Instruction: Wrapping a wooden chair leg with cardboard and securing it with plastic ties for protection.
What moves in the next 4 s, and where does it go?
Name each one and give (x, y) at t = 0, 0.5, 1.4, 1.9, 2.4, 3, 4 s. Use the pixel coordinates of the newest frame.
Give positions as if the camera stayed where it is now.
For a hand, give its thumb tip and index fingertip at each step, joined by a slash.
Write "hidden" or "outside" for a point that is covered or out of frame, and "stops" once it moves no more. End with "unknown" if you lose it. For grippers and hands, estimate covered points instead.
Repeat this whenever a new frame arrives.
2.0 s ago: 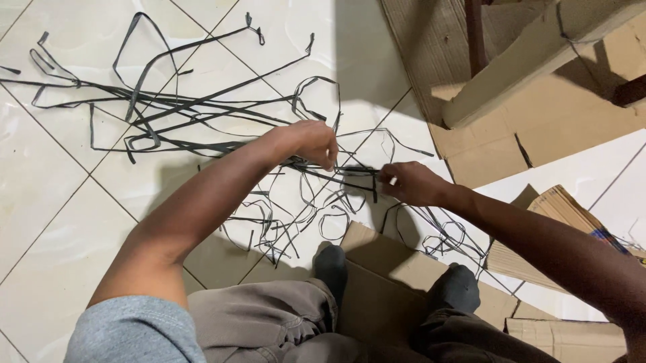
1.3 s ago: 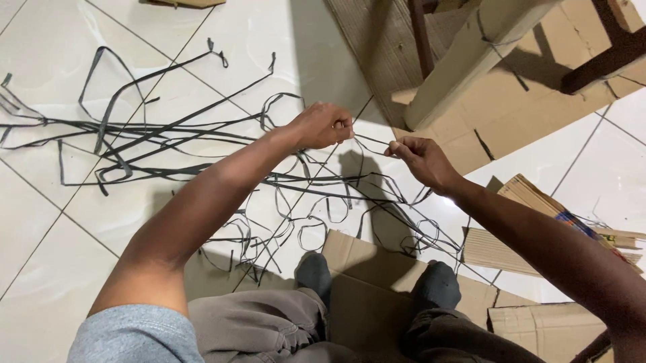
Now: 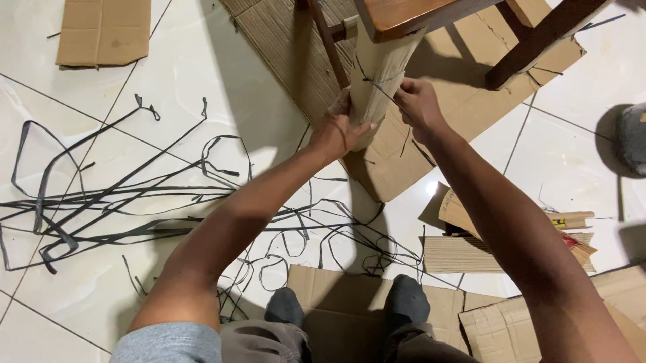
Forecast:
short black plastic tie: (406, 139) (406, 135) (346, 117) (370, 142) (365, 140) (360, 150) (361, 137)
left hand: (379, 122)/(354, 86) (348, 112)/(342, 122) (339, 128)/(338, 124) (363, 127)/(362, 129) (364, 136)/(361, 137) (365, 142)/(363, 141) (356, 148)/(359, 139)
right hand: (387, 87)/(389, 96) (382, 91)/(382, 95) (393, 119)/(397, 130) (381, 132)/(379, 137) (371, 142)/(370, 148) (361, 155)/(361, 160) (370, 136)/(371, 139)

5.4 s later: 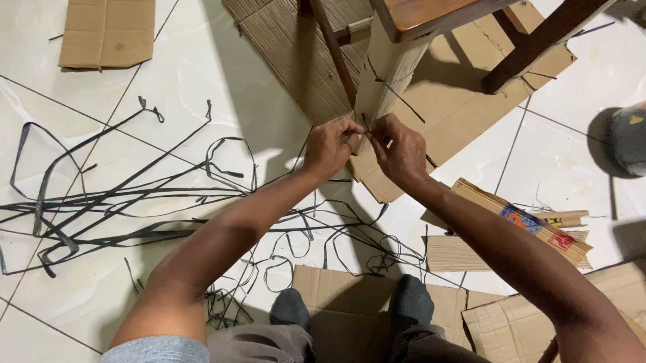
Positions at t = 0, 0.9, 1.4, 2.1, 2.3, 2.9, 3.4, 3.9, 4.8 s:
left hand: (356, 135)/(360, 135) (357, 144)/(360, 138) (349, 124)/(351, 121) (350, 141)/(352, 144) (349, 128)/(349, 119) (347, 131)/(355, 130) (350, 137)/(355, 134) (355, 127)/(351, 138) (355, 125)/(355, 134)
right hand: (370, 135)/(376, 132) (368, 139)/(371, 137) (382, 134)/(381, 132) (382, 130)/(387, 130) (387, 131)/(391, 133) (376, 138)/(375, 138) (369, 131)/(365, 132) stops

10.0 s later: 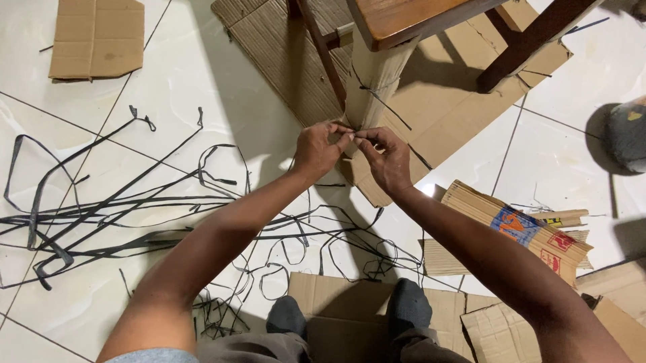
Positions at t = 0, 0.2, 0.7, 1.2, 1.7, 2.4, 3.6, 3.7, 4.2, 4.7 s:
left hand: (350, 134)/(349, 131) (352, 133)/(350, 132) (344, 129)/(347, 126) (347, 129)/(346, 129) (350, 136)/(348, 140) (354, 135)/(354, 138) (285, 180)/(287, 180) (279, 188)/(280, 186) (245, 240)/(244, 240) (255, 235)/(257, 233)
right hand: (356, 141)/(357, 135) (357, 140)/(359, 134) (363, 142)/(366, 141) (366, 150)/(370, 154) (355, 156)/(360, 159) (351, 158)/(355, 161) (345, 211)/(344, 207) (337, 213)/(337, 211) (304, 253)/(310, 252) (288, 240)/(278, 241)

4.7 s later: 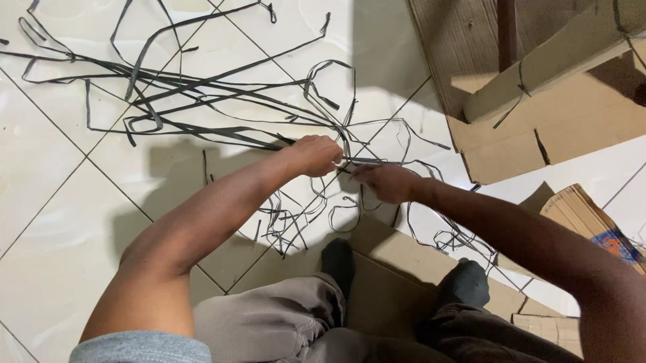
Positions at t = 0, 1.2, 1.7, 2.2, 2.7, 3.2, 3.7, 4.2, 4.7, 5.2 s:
short black plastic tie: (346, 168) (487, 129) (510, 96) (471, 78) (476, 122) (460, 125) (468, 123) (456, 120) (462, 113) (467, 117)
left hand: (332, 168)/(332, 166) (440, 117)/(436, 122) (457, 85)/(465, 72) (467, 78)/(449, 82) (464, 96)/(457, 97) (461, 115)/(459, 116) (467, 121)/(462, 118) (446, 133)/(442, 125) (445, 120)/(442, 118) (455, 121)/(455, 119)
right hand: (370, 184)/(356, 181) (516, 151)/(514, 158) (507, 97)/(511, 102) (522, 93)/(523, 105) (489, 131)/(490, 131) (464, 139)/(462, 133) (469, 134)/(468, 132) (469, 117)/(467, 121) (473, 117)/(477, 112) (470, 125)/(478, 125)

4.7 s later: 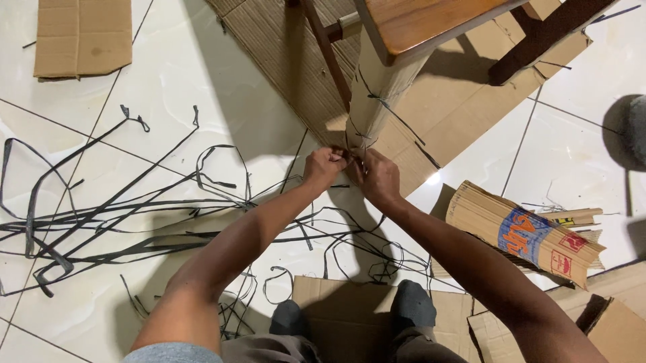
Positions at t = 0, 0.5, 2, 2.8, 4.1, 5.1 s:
left hand: (345, 163)/(343, 161) (348, 164)/(350, 161) (354, 155)/(350, 161) (352, 161)/(352, 159) (343, 140)/(337, 146) (353, 167)/(352, 168)
right hand: (353, 162)/(355, 156) (356, 167)/(362, 165) (360, 167)/(358, 157) (364, 166)/(365, 155) (376, 167)/(379, 161) (363, 157)/(361, 159)

